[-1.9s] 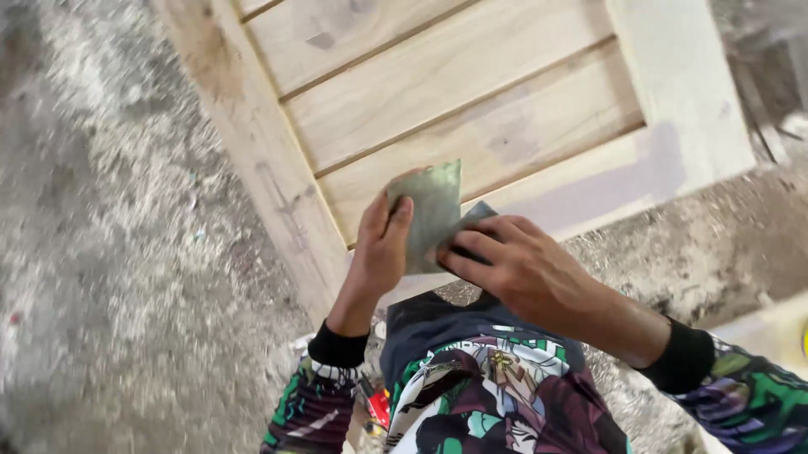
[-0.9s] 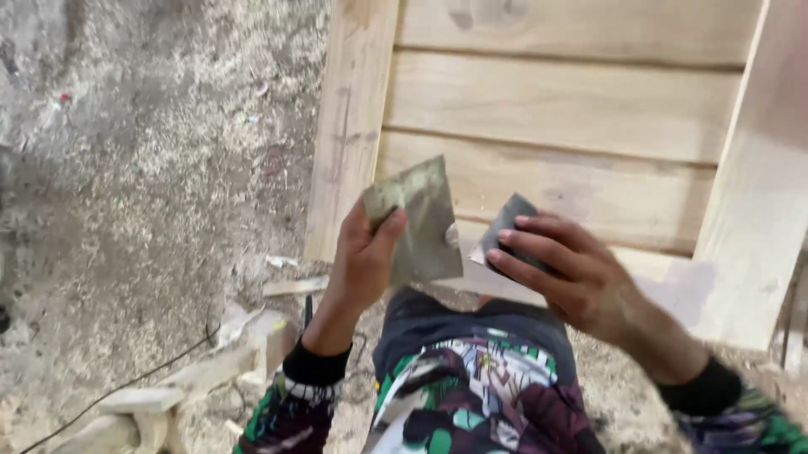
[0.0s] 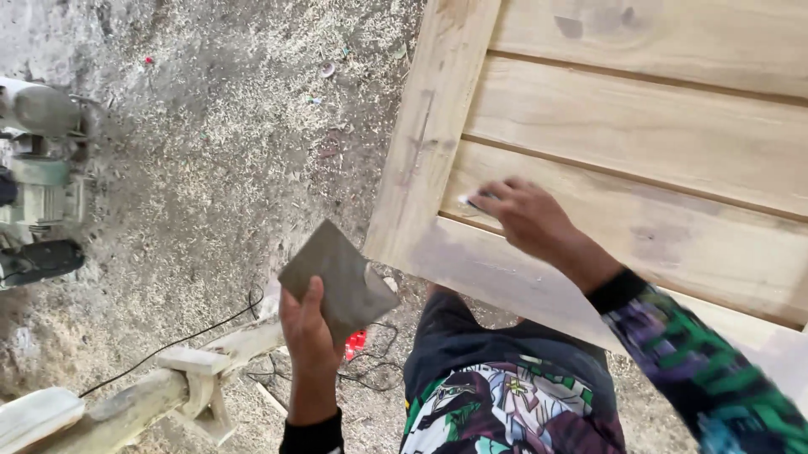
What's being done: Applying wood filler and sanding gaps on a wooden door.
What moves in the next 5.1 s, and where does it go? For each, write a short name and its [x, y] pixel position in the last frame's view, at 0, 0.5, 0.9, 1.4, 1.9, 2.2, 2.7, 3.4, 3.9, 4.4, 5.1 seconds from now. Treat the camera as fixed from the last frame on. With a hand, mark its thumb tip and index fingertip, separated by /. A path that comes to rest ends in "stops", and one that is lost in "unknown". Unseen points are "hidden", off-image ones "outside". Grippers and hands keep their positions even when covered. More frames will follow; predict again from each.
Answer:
large metal scraper plate: [336, 282] [262, 290] [208, 232] [243, 210] [223, 173] [231, 180] [209, 172] [165, 178] [144, 183] [176, 243] [139, 227]
small dark putty scraper: [473, 202] [413, 77] [426, 83] [402, 142] [372, 220] [315, 217] [206, 198] [149, 229] [103, 254] [165, 229] [263, 246]
left hand: [315, 277]/[311, 255] [237, 290]/[239, 276] [189, 231]/[191, 216] [227, 206]/[233, 193] [212, 165]/[220, 155] [223, 165]/[236, 157] [203, 156]/[214, 144] [149, 151]/[172, 137] [128, 161]/[146, 136] [165, 213]/[192, 193] [127, 199]/[156, 186]
right hand: [502, 208]/[473, 197] [420, 79]/[425, 79] [432, 88]/[429, 83] [396, 153]/[398, 143] [365, 233]/[367, 210] [318, 228]/[311, 201] [200, 229]/[189, 201] [114, 276]/[70, 263] [122, 262]/[81, 253] [146, 216]/[172, 174] [257, 239]/[278, 238]

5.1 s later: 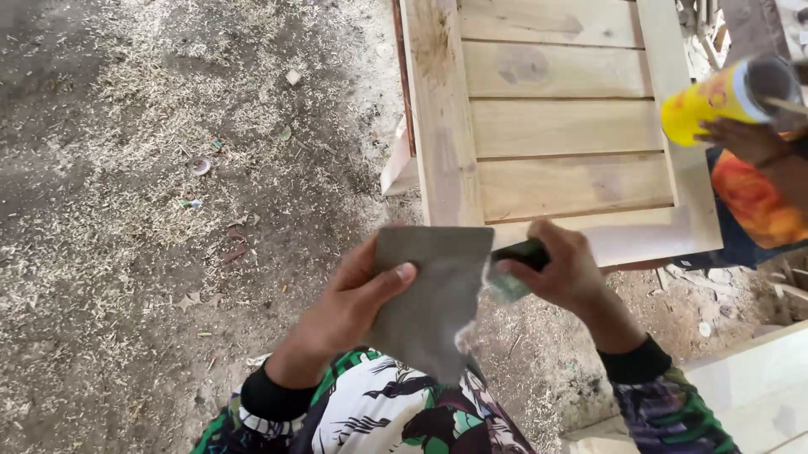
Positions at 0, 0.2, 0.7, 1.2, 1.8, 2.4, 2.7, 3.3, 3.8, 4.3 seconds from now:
large metal scraper plate: [429, 295] [427, 274] [460, 244] [403, 218] [416, 202] [402, 215] [397, 222] [258, 209] [282, 89] [189, 126]
small dark putty scraper: [515, 267] [569, 252] [519, 229] [515, 241] [541, 304] [504, 223] [452, 226] [452, 229] [417, 145] [448, 144]
left hand: [410, 267]/[423, 244] [417, 255]/[430, 230] [451, 231]/[469, 200] [378, 189]/[392, 172] [386, 184]/[388, 158] [381, 203]/[386, 179] [387, 212]/[392, 192] [223, 204]/[238, 197] [274, 73]/[278, 77] [184, 102]/[180, 105]
right hand: [508, 264]/[535, 249] [560, 263]/[584, 262] [524, 276]/[492, 240] [540, 244]/[523, 231] [509, 332]/[520, 310] [521, 254]/[480, 232] [452, 274]/[424, 247] [453, 232]/[443, 208] [422, 139]/[414, 131] [452, 141]/[452, 135]

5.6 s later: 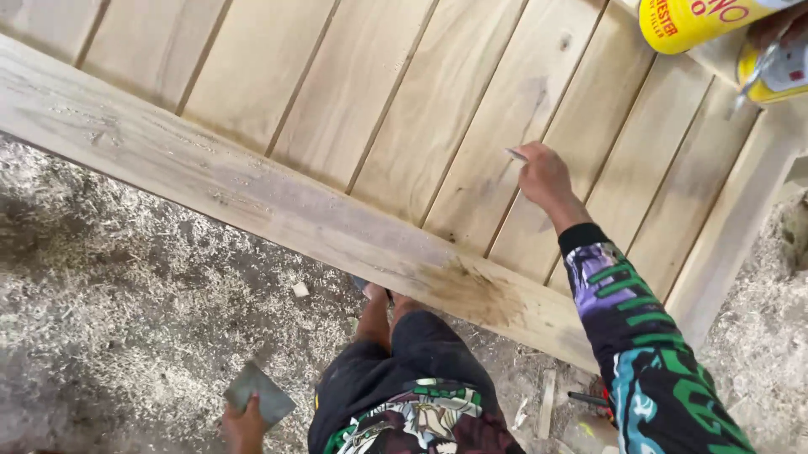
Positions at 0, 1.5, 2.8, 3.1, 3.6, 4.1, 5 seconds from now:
large metal scraper plate: [259, 396] [74, 151] [15, 160] [100, 234] outside [45, 158] [30, 68]
small dark putty scraper: [516, 155] [130, 118] [249, 225] [111, 175] [246, 182] [41, 142] [243, 214]
left hand: [256, 392]/[249, 391] [55, 141]/[85, 126] outside/[56, 123] [67, 190]/[139, 168] outside/[35, 154] [20, 146]/[68, 129] outside/[22, 10]
right hand: [526, 170]/[513, 160] [165, 180]/[79, 136] [285, 247]/[192, 207] [74, 162]/outside [237, 183]/[276, 83] [52, 220]/outside [277, 253]/[217, 218]

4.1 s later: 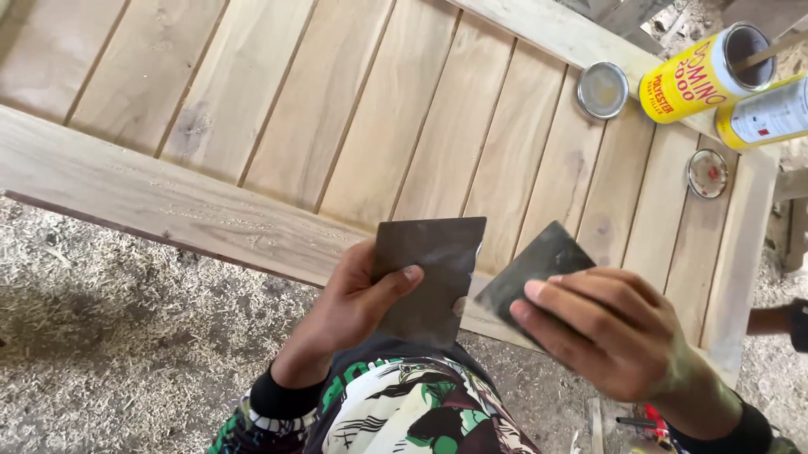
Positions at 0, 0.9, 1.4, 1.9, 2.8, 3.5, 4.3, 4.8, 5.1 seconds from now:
large metal scraper plate: [427, 277] [401, 221] [459, 230] [446, 262] outside outside [225, 323] [299, 276] [343, 269]
small dark putty scraper: [537, 280] [534, 296] [516, 274] [499, 254] [187, 241] [156, 236] [273, 277] [363, 308] [420, 274]
left hand: [417, 272]/[431, 257] [385, 211]/[391, 186] [429, 213]/[433, 197] [442, 255]/[447, 233] outside outside [205, 321]/[217, 303] [281, 270]/[291, 252] [339, 263]/[343, 249]
right hand: [529, 319]/[520, 305] [560, 319]/[526, 302] [559, 251]/[544, 240] [539, 276]/[493, 255] [197, 231]/[176, 248] [170, 228]/[156, 239] [210, 384]/[174, 376] [370, 338]/[351, 313] [423, 307]/[408, 277]

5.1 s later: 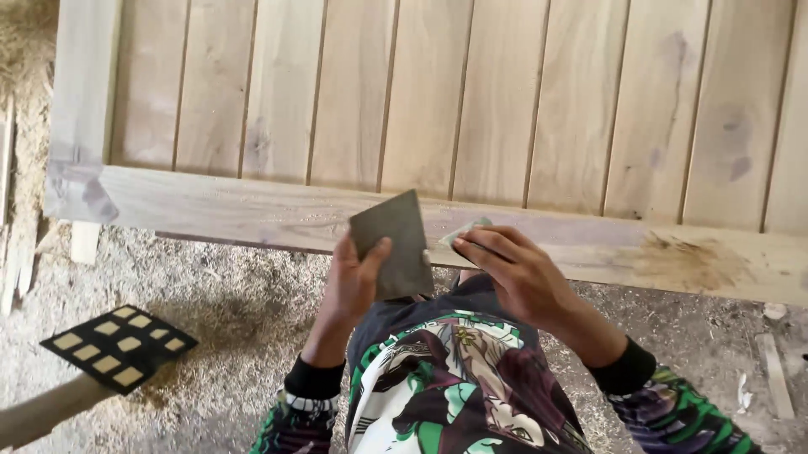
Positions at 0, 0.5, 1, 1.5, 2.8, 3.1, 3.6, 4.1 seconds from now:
large metal scraper plate: [393, 246] [296, 192] [204, 177] [190, 168] [150, 167] [177, 166] [184, 165] [168, 214]
small dark putty scraper: [467, 236] [491, 226] [506, 220] [439, 206] [413, 209] [315, 202] [146, 207] [208, 154]
left hand: [386, 241]/[389, 227] [290, 189]/[286, 173] [193, 178]/[192, 163] [181, 167]/[186, 153] [139, 166]/[141, 155] [167, 164]/[173, 151] [167, 151]/[183, 135] [153, 188]/[178, 165]
right hand: [479, 269]/[453, 242] [475, 277]/[457, 256] [503, 218]/[508, 214] [431, 218]/[442, 209] [405, 218]/[416, 208] [318, 216]/[323, 201] [168, 221]/[120, 194] [207, 89]/[199, 75]

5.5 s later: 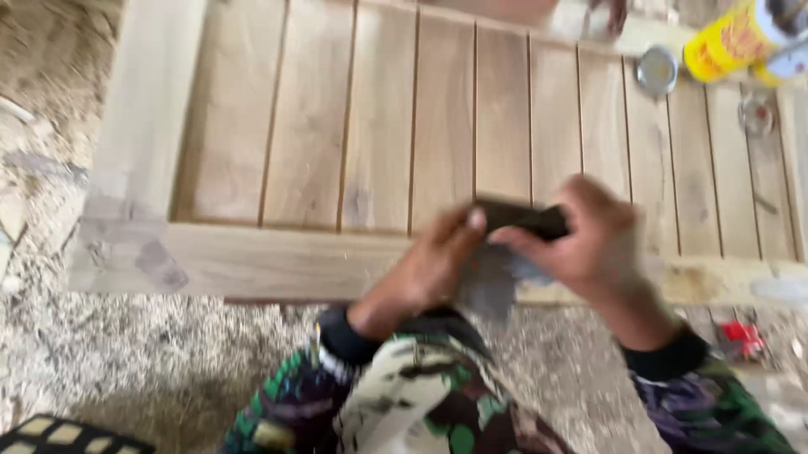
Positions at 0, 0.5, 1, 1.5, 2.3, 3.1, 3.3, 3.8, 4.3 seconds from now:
large metal scraper plate: [490, 262] [503, 200] [444, 187] [375, 240] [371, 233] [365, 214] [392, 209] [407, 197] [431, 189]
small dark putty scraper: [520, 221] [498, 252] [541, 252] [446, 277] [428, 257] [452, 288] [499, 219] [502, 242] [506, 271]
left hand: [481, 214]/[503, 217] [476, 177]/[494, 173] [415, 159]/[430, 153] [382, 195]/[383, 194] [365, 195]/[356, 190] [359, 191]/[335, 188] [376, 171]/[378, 177] [401, 166]/[384, 180] [419, 186]/[425, 165]
right hand: [487, 245]/[552, 225] [475, 242]/[539, 224] [522, 228]/[543, 230] [431, 237]/[465, 243] [407, 221]/[437, 233] [427, 259]/[459, 249] [485, 184]/[518, 184] [435, 296]/[473, 266] [503, 297]/[522, 290]

